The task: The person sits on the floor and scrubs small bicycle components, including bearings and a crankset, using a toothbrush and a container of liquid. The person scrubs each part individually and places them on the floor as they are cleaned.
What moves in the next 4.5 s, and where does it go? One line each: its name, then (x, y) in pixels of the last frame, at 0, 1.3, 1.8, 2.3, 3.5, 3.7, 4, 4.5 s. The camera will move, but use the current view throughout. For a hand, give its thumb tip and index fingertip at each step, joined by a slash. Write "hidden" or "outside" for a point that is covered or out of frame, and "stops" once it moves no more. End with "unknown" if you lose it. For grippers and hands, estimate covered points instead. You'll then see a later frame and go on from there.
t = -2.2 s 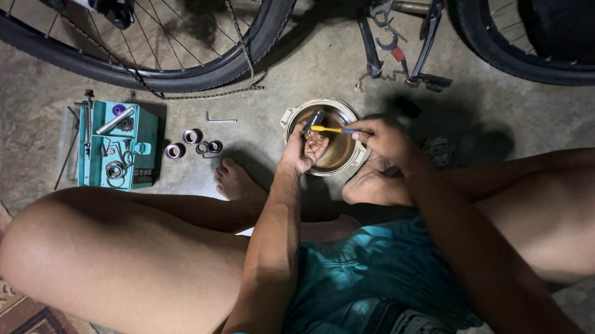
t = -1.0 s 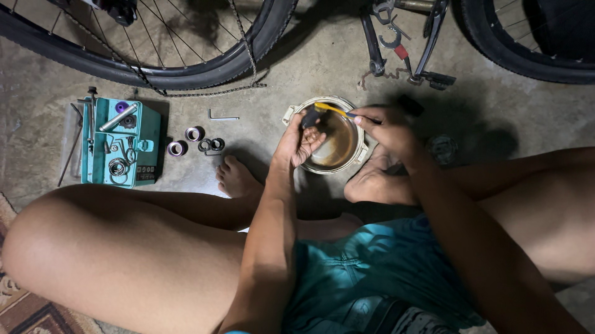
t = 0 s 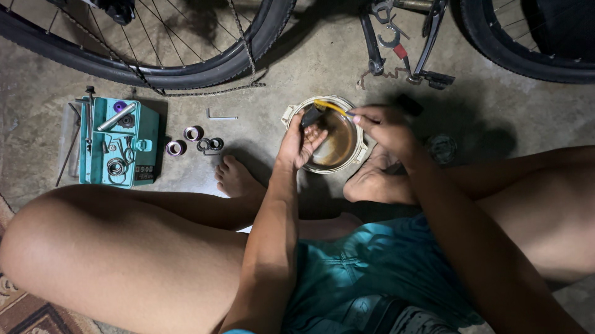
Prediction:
yellow and blue toothbrush: (341, 110) (347, 107) (350, 115) (359, 114) (358, 114) (358, 114) (356, 112) (348, 105)
bearing cup with black sleeve: (311, 115) (318, 110) (321, 111) (324, 116) (331, 150) (331, 153) (333, 151) (236, 108)
left hand: (300, 111)/(310, 118) (329, 115)/(320, 98) (333, 113)/(320, 94) (326, 121)/(321, 104) (336, 153)/(331, 145) (335, 153)/(330, 146) (332, 148)/(334, 141) (248, 111)/(236, 105)
right hand: (354, 120)/(351, 113) (362, 115)/(360, 108) (363, 122)/(362, 120) (370, 118)/(369, 123) (369, 118)/(370, 124) (371, 120)/(372, 127) (370, 118)/(372, 129) (363, 113)/(365, 122)

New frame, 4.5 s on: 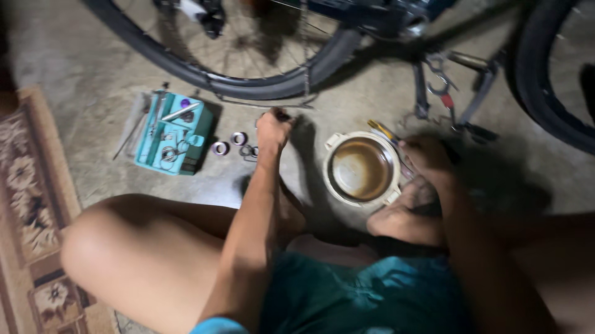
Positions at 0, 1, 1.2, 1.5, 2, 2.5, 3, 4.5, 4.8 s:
yellow and blue toothbrush: (390, 135) (372, 149) (369, 164) (375, 168) (387, 163) (413, 166) hidden (383, 197) (383, 197)
bearing cup with black sleeve: (282, 117) (247, 117) (246, 127) (245, 143) stops
crankset with chainring, spindle and pedal: (485, 82) (485, 82) (485, 82) (485, 82) (485, 82) (485, 82) (477, 80) (464, 95) (469, 90)
left hand: (295, 122)/(285, 115) (257, 113)/(243, 106) (264, 92)/(248, 81) (299, 94)/(300, 80) (368, 114)/(373, 99) (473, 112)/(470, 89) (472, 116)/(451, 103) (448, 134)/(447, 115) (448, 128)/(449, 112)
right hand: (403, 145)/(403, 154) (385, 154)/(384, 161) (390, 170)/(387, 171) (391, 179)/(391, 174) (397, 175)/(396, 164) (403, 177)/(410, 150) (399, 173)/(407, 155) (464, 116)/(470, 112) (447, 119)/(449, 121)

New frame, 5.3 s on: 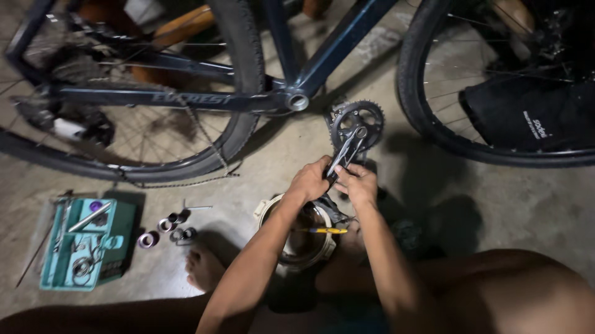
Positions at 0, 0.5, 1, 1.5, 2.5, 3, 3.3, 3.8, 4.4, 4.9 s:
yellow and blue toothbrush: (327, 230) (327, 230) (327, 230) (327, 230) (327, 230) (322, 201) (326, 193) (319, 197) (338, 179) (309, 169)
crankset with chainring, spindle and pedal: (353, 137) (327, 143) (298, 156) (278, 157) (280, 157) (255, 144) (268, 154) (278, 155) (283, 160) (292, 168)
left hand: (331, 178)/(330, 162) (308, 196)/(302, 177) (304, 207)/(291, 196) (289, 202)/(283, 191) (283, 197)/(282, 188) (267, 178)/(256, 178) (274, 181)/(261, 179) (274, 185)/(262, 176) (277, 190)/(274, 186) (284, 200)/(280, 202)
right hand: (337, 168)/(341, 166) (313, 179)/(319, 175) (294, 192)/(302, 185) (318, 187)/(317, 182) (323, 155)/(323, 141) (336, 206)/(331, 185) (336, 199)/(339, 187) (334, 199)/(332, 195) (350, 177)/(345, 172) (325, 167)/(324, 161)

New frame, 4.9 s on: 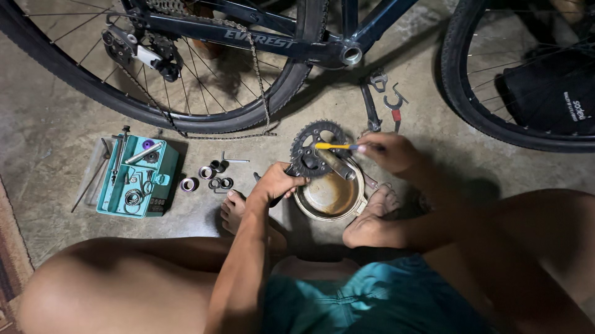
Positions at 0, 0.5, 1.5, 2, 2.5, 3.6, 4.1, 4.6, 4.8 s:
yellow and blue toothbrush: (346, 147) (351, 142) (355, 149) (353, 147) (334, 158) (358, 135) (384, 151) (399, 147) (396, 148)
crankset with chainring, spindle and pedal: (316, 153) (319, 152) (328, 162) (329, 162) (324, 163) (313, 130) (325, 134) (328, 135) (330, 136)
left hand: (308, 181)/(302, 183) (307, 183)/(304, 184) (306, 187)/(297, 186) (306, 186)/(297, 185) (306, 184)/(296, 179) (315, 166)/(312, 171) (321, 172)/(317, 173) (320, 175)/(316, 178) (318, 176)/(315, 179)
right hand: (358, 151)/(357, 145) (360, 145)/(362, 138) (359, 148)/(361, 141) (364, 139)/(365, 132) (354, 141)/(350, 143) (379, 132)/(383, 129) (371, 129)/(381, 124) (377, 128)/(384, 121) (379, 129)/(385, 121)

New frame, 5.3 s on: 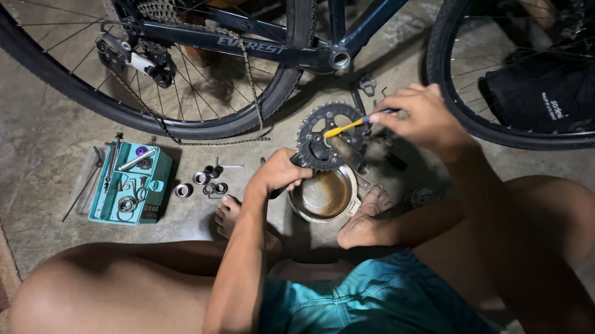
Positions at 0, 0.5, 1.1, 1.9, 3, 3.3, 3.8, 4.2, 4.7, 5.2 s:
yellow and blue toothbrush: (358, 122) (364, 120) (368, 139) (369, 152) (366, 151) (367, 150) (361, 148) (368, 148) (352, 165) (337, 173)
crankset with chainring, spindle and pedal: (328, 141) (325, 137) (325, 141) (324, 142) (315, 135) (308, 130) (311, 131) (309, 128) (307, 119) (316, 125)
left hand: (311, 173)/(305, 176) (308, 168)/(301, 170) (302, 169)/(298, 159) (301, 169)/(297, 160) (297, 163)/(285, 155) (296, 161)/(285, 160) (299, 161)/(289, 161) (298, 160)/(290, 164) (294, 155)/(288, 151) (302, 157)/(295, 157)
right hand: (378, 122)/(379, 117) (381, 117)/(382, 114) (379, 136)/(381, 132) (384, 142)/(390, 147) (382, 148)/(384, 153) (386, 146)/(385, 151) (382, 140)/(382, 155) (396, 143)/(388, 145) (361, 173)/(364, 168) (342, 185)/(343, 179)

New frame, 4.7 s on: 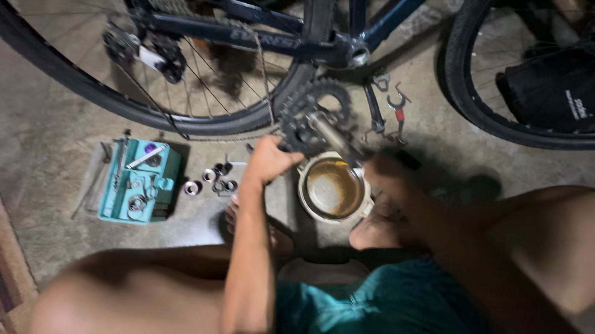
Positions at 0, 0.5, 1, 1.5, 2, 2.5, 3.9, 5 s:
yellow and blue toothbrush: (355, 166) (340, 174) (331, 186) (330, 189) (348, 192) (380, 155) (366, 149) (348, 157)
crankset with chainring, spindle and pedal: (313, 121) (323, 127) (323, 130) (323, 129) (321, 133) (319, 138) (330, 141) (312, 123)
left hand: (300, 158)/(293, 154) (307, 160)/(300, 160) (306, 161)/(299, 157) (305, 161)/(298, 156) (304, 159)/(298, 147) (304, 161)/(299, 146) (318, 167)/(309, 156) (324, 149)/(316, 127)
right hand: (365, 175)/(368, 170) (345, 186)/(346, 180) (339, 195)/(337, 189) (337, 194)/(336, 188) (357, 193)/(357, 191) (389, 153)/(392, 159) (373, 148)/(373, 152) (361, 163)/(354, 179)

